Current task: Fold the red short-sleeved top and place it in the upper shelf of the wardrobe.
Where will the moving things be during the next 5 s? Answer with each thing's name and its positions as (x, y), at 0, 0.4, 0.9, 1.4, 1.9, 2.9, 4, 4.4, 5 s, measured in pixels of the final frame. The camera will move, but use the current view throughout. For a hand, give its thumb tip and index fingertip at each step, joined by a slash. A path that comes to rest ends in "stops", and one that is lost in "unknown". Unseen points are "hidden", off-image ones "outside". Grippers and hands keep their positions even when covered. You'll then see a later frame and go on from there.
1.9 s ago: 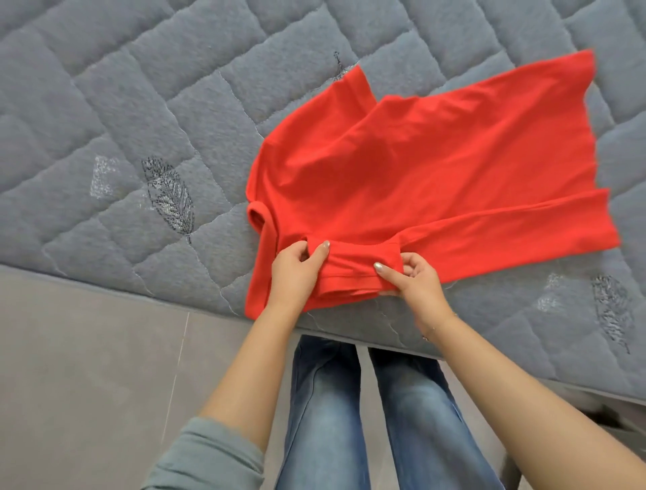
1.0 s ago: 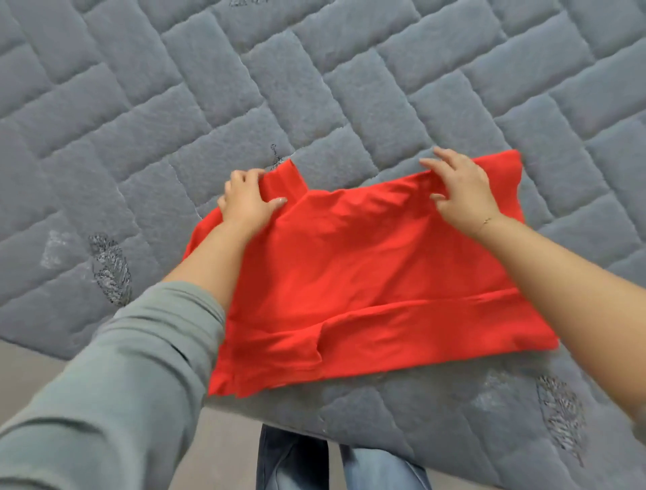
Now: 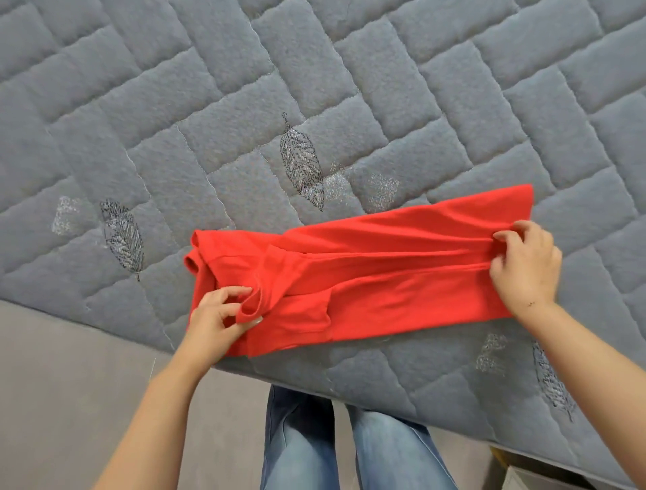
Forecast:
red polo shirt: (368, 278) (359, 279) (343, 282) (334, 280) (340, 286) (357, 276) (373, 269) (388, 275) (385, 274)
left hand: (259, 321)/(265, 310) (276, 327)/(283, 318) (190, 269)/(177, 263) (256, 350)/(253, 287) (291, 338)/(269, 281) (283, 289)/(277, 255) (351, 273)/(351, 273) (395, 274)/(397, 256) (461, 246)/(452, 215)
right hand: (504, 262)/(500, 242) (313, 304)/(284, 244) (310, 314)/(302, 299) (314, 313)/(300, 305) (288, 269)/(284, 266) (362, 277)/(364, 245) (540, 250)/(526, 228) (483, 276)/(475, 234) (545, 268)/(566, 258)

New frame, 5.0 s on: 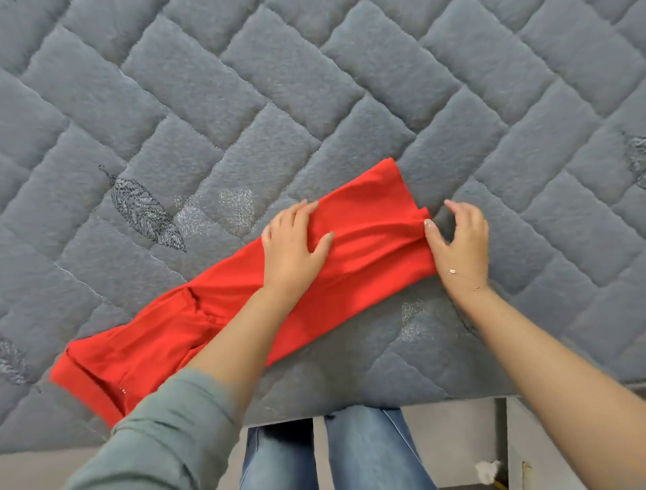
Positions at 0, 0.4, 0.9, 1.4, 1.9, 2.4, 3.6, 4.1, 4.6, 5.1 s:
red polo shirt: (268, 293) (311, 289) (141, 411) (157, 370) (128, 398) (116, 420) (169, 340) (173, 334) (179, 343) outside
left hand: (331, 235)/(314, 206) (390, 188)/(384, 187) (94, 362)/(104, 356) (48, 397)/(86, 363) (41, 406)/(68, 396) outside (110, 309)/(105, 317) (119, 325)/(120, 325) (130, 340)/(146, 326) outside
right hand: (427, 221)/(447, 202) (423, 240)/(426, 241) (162, 459)/(164, 462) (140, 462)/(122, 427) (125, 453)/(121, 432) (136, 299)/(149, 274) (190, 254)/(190, 271) (208, 283)/(216, 286) (192, 295)/(200, 296) outside

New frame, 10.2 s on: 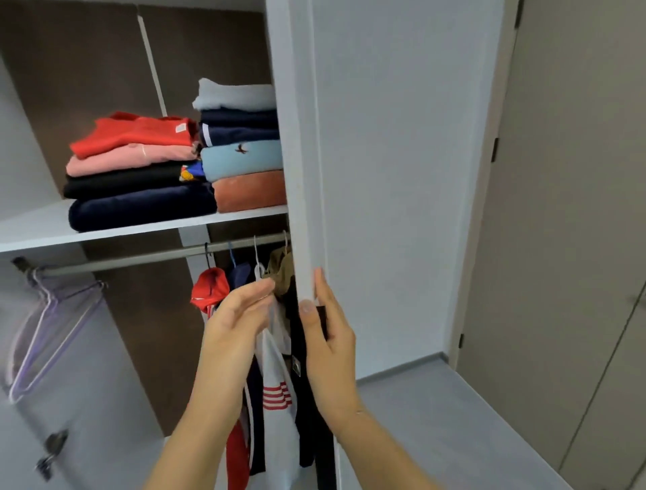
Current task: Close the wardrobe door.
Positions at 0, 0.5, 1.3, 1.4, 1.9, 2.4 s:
white wardrobe door with black handle: (308, 237) (230, 256) (141, 283) (141, 283) (141, 283) (209, 206)
plain white wardrobe door: outside outside outside outside (18, 279) (46, 229)
left hand: (267, 302)/(276, 278) outside outside outside outside (136, 275)/(95, 244)
right hand: (304, 302)/(316, 265) (62, 377)/(51, 322) outside outside (58, 324)/(62, 284) (150, 271)/(165, 233)

